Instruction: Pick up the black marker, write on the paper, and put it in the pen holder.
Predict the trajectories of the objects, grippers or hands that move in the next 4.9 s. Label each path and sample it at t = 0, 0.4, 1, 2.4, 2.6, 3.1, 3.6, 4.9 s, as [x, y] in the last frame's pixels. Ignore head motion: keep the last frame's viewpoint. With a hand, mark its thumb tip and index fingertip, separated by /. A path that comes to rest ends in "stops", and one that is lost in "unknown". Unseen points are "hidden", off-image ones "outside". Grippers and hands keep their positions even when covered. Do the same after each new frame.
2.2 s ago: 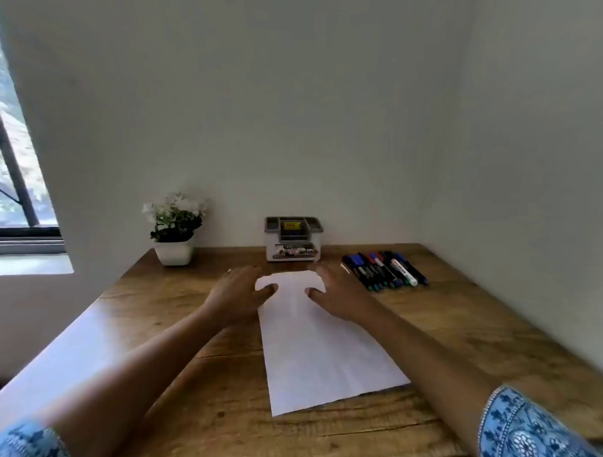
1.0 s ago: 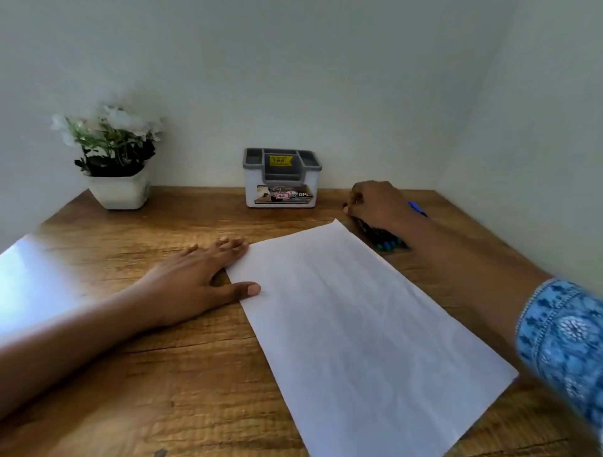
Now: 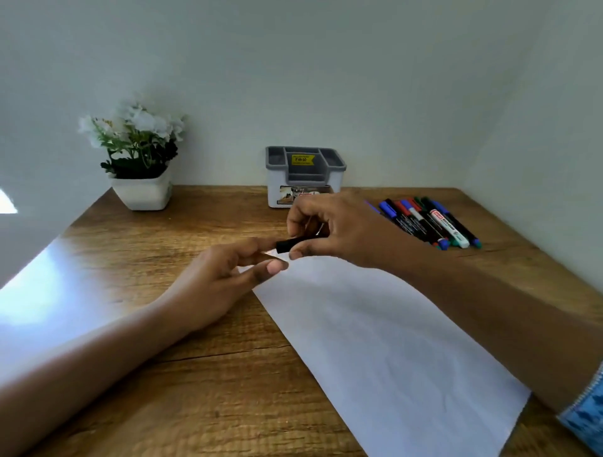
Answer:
black marker with teal end: [316, 241] [312, 243] [301, 219] [291, 274] [285, 265] [275, 237] [274, 254] [271, 256]
black marker cap: [286, 246] [278, 248] [270, 239] [231, 236] [237, 257] [242, 260] [249, 271] [249, 271]
left hand: [285, 261]/[293, 244] [274, 248]/[278, 257] [269, 241]/[281, 252] [260, 283]/[236, 250] [259, 287]/[237, 238] [251, 283]/[237, 236] [250, 283]/[247, 240] [248, 284]/[249, 243]
right hand: [289, 254]/[292, 238] [292, 252]/[295, 234] [298, 217]/[295, 213] [295, 252]/[287, 270] [299, 251]/[289, 277] [281, 238]/[281, 246] [263, 272]/[262, 270] [264, 274]/[267, 276]

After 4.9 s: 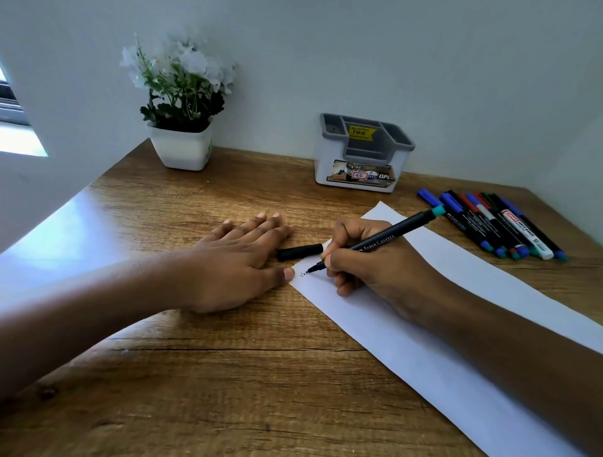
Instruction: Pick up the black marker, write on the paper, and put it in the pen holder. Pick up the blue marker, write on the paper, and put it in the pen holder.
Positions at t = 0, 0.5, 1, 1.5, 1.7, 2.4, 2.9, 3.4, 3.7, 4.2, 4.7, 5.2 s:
black marker with teal end: [375, 241] [378, 238] [380, 237] [396, 226] [415, 206] [418, 171] [380, 198] [423, 136] [430, 72] [361, 93] [335, 118] [332, 116]
black marker cap: [300, 252] [300, 252] [300, 252] [300, 252] [300, 248] [310, 197] [325, 215] [392, 192] [373, 164] [350, 131] [334, 107] [330, 99]
left hand: [298, 267]/[300, 220] [296, 268]/[300, 221] [296, 267]/[300, 221] [305, 259]/[304, 222] [305, 250]/[311, 230] [308, 209]/[310, 197] [321, 229]/[327, 214] [330, 235]/[325, 198] [317, 256]/[315, 210] [307, 249]/[316, 214] stops
right hand: [320, 259]/[326, 262] [319, 254]/[330, 258] [322, 251]/[335, 254] [336, 234]/[343, 236] [353, 209]/[366, 206] [386, 161]/[384, 168] [353, 190]/[351, 205] [398, 145]/[376, 162] [453, 67]/[434, 72] [366, 71]/[365, 74] [318, 108]/[329, 102] [453, 209]/[460, 203]

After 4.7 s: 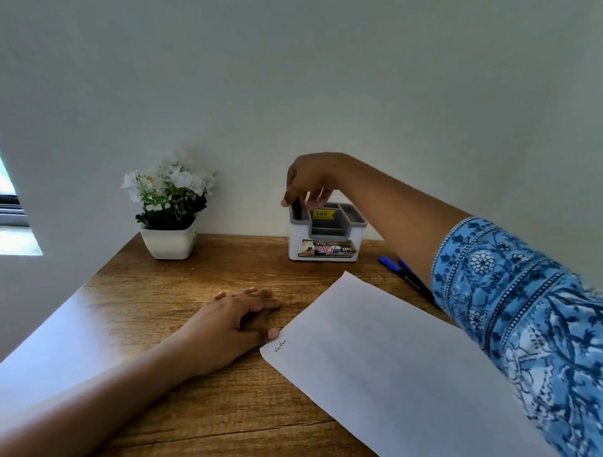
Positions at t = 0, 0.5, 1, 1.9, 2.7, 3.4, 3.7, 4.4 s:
blue marker with black barrel: [410, 279] [412, 282] [406, 269] [320, 247] [331, 251] [373, 235] [352, 296] [341, 321]
blue marker cap: [389, 264] [390, 265] [382, 256] [283, 276] [295, 271] [273, 251] [270, 290] [280, 326]
left hand: [281, 326]/[288, 291] [283, 330]/[287, 295] [284, 330]/[287, 294] [279, 284]/[293, 295] [291, 276]/[300, 294] [265, 260]/[276, 278] [275, 303]/[276, 309] [280, 341]/[280, 322]
right hand: [283, 204]/[293, 196] [406, 274]/[411, 267] [400, 270]/[410, 264] [344, 250]/[371, 195] [321, 237]/[309, 253] [366, 224]/[362, 241] [317, 306]/[317, 309] [304, 336]/[307, 340]

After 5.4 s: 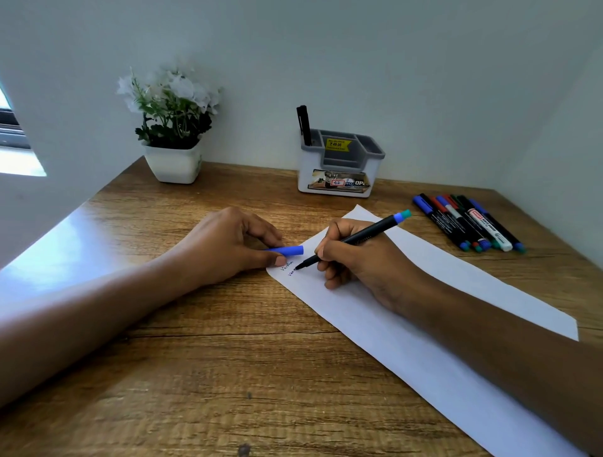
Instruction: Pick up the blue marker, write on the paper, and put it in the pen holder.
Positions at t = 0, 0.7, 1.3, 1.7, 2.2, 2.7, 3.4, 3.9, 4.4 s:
blue marker with black barrel: [353, 241] [357, 239] [388, 198] [392, 163] [379, 163] [354, 198] [403, 84] [344, 98] [317, 109]
blue marker cap: [287, 251] [287, 251] [287, 219] [289, 197] [296, 206] [303, 221] [356, 111] [333, 87] [316, 69]
left hand: [287, 261]/[288, 245] [288, 260]/[289, 245] [290, 229]/[289, 220] [284, 207]/[296, 211] [298, 212]/[300, 225] [303, 228]/[295, 242] [292, 256]/[293, 217] stops
right hand: [315, 249]/[316, 253] [317, 246]/[322, 250] [345, 192]/[349, 194] [368, 157]/[352, 162] [351, 164]/[351, 166] [323, 200]/[326, 204] [391, 82]/[379, 90] [340, 99]/[335, 100] [316, 110]/[305, 112]

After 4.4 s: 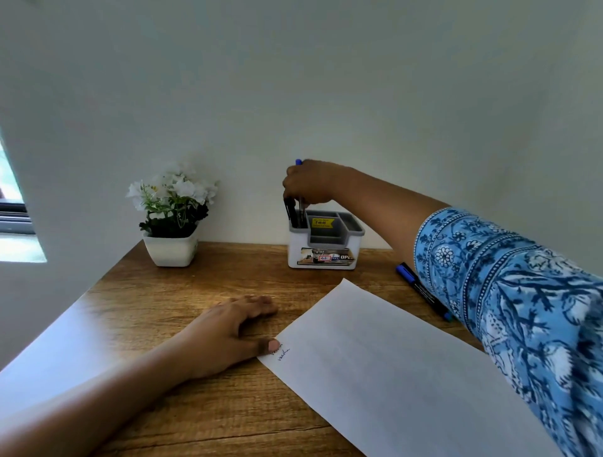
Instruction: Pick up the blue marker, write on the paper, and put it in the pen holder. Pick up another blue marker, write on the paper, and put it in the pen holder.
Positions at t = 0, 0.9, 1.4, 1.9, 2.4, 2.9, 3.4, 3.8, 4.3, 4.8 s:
blue marker cap: [299, 165] [307, 197] stops
blue marker with black barrel: [424, 291] [424, 291] [415, 275] [322, 316] [398, 242] [384, 252] [341, 333] [340, 335] [341, 332] [343, 330]
blue marker cap: [406, 274] [406, 274] [390, 263] [293, 316] [248, 270] [269, 322] [266, 334] stops
left hand: [282, 342]/[284, 296] [283, 344]/[283, 299] [286, 352]/[286, 301] [292, 319]/[283, 334] [244, 273]/[240, 278] [276, 333]/[274, 312] [273, 347]/[277, 323] [279, 353]/[278, 325] [277, 350]/[281, 328] [273, 349]/[279, 325]
right hand: [301, 196]/[292, 198] [415, 256]/[410, 256] [403, 272]/[406, 266] [316, 319]/[311, 306] [384, 237]/[378, 237] [348, 269]/[347, 251] [302, 352]/[305, 349] [302, 351]/[309, 349] [305, 347]/[312, 346] [307, 343]/[314, 343]

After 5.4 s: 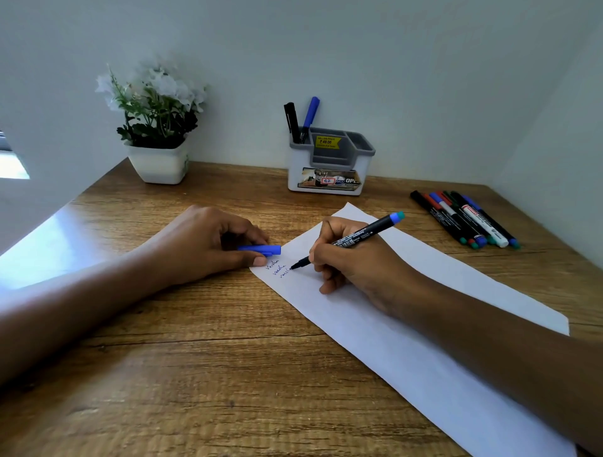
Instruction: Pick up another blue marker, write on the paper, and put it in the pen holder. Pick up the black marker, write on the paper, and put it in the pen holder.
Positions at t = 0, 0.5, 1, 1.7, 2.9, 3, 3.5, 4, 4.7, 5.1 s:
blue marker with black barrel: [348, 241] [372, 208] [367, 182] [329, 202] [342, 85] [328, 88] [313, 121] [315, 130] stops
blue marker cap: [261, 250] [262, 249] [264, 206] [279, 218] hidden hidden hidden [320, 119] stops
black marker with teal end: [438, 217] [438, 217] [438, 217] [438, 217] [438, 217] [438, 217] [438, 217] [438, 217] [438, 215] [356, 198]
left hand: [269, 262]/[276, 241] [273, 264]/[274, 241] [268, 227]/[272, 205] [282, 240]/[287, 214] [280, 261]/[267, 208] [281, 260]/[268, 207] [278, 259]/[269, 207] [278, 259]/[268, 211] [276, 261]/[271, 211] [280, 236]/[283, 170]
right hand: [306, 253]/[315, 254] [323, 213]/[331, 207] [339, 186]/[324, 182] [299, 206]/[303, 209] [354, 83]/[336, 88] [343, 73]/[324, 83] [308, 130]/[295, 109] [415, 159]/[413, 152] [421, 213]/[440, 204] [347, 204]/[348, 195]

